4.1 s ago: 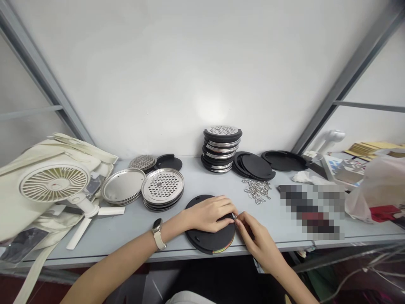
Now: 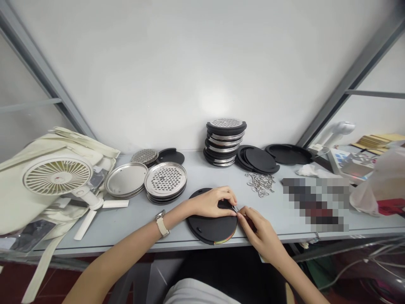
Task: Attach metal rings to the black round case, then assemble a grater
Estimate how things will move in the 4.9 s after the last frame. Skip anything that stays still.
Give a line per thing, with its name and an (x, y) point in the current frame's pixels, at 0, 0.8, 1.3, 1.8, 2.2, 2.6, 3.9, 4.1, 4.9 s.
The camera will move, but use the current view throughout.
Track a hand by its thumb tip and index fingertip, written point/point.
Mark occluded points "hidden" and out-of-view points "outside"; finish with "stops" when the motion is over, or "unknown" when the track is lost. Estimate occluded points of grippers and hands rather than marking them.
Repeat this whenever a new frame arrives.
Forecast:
small metal ring clip: (235, 209) (236, 210) (238, 209) (230, 199) (234, 202) (233, 203) (235, 206) stops
left hand: (236, 215)/(238, 209) (237, 215)/(238, 211) (234, 210)/(240, 209) (234, 207)/(239, 198) (233, 208)/(238, 203) (233, 209)/(237, 205) (235, 212)/(238, 207) stops
right hand: (240, 216)/(243, 226) (240, 216)/(241, 224) (242, 213)/(244, 223) (234, 202)/(234, 210) (236, 207)/(239, 217) (236, 208)/(236, 216) (235, 211)/(242, 220) (235, 210)/(238, 219) (236, 209)/(238, 219)

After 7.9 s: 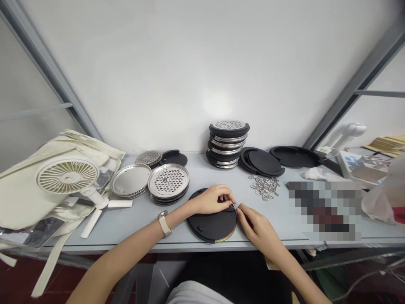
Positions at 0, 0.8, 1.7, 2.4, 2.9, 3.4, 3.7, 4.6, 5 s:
left hand: (232, 204)/(235, 205) (231, 217)/(243, 200) (231, 215)/(239, 206) (230, 216)/(239, 206) (229, 216)/(238, 207) (231, 216)/(236, 209) (232, 215)/(235, 210) (233, 214)/(231, 207) (231, 213)/(235, 204)

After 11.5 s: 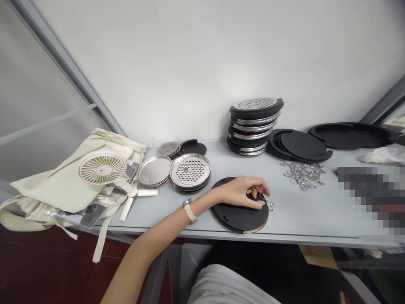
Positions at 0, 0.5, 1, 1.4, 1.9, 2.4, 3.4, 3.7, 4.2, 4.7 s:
left hand: (262, 206)/(269, 198) (263, 205)/(270, 198) (264, 206)/(269, 196) (263, 206)/(263, 194) (263, 207)/(260, 193) (261, 206)/(261, 194) (262, 206)/(264, 194) (265, 193)/(265, 191) (264, 189)/(267, 190) (260, 203)/(267, 192)

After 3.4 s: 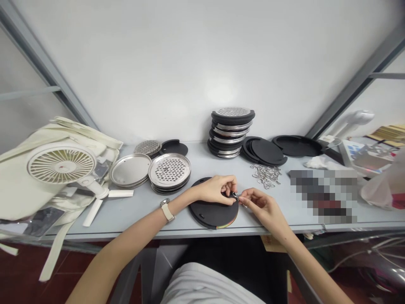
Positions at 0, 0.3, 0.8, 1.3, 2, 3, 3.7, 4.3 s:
left hand: (234, 203)/(236, 193) (236, 192)/(236, 190) (236, 189)/(238, 190) (231, 201)/(238, 191) (231, 204)/(239, 192) (234, 202)/(240, 197) (234, 202)/(242, 199) (236, 199)/(241, 196)
right hand: (240, 197)/(241, 199) (240, 198)/(240, 200) (243, 195)/(239, 191) (240, 198)/(234, 193) (240, 198)/(237, 194) (241, 197)/(239, 199) (240, 198)/(240, 202) (242, 197)/(243, 198)

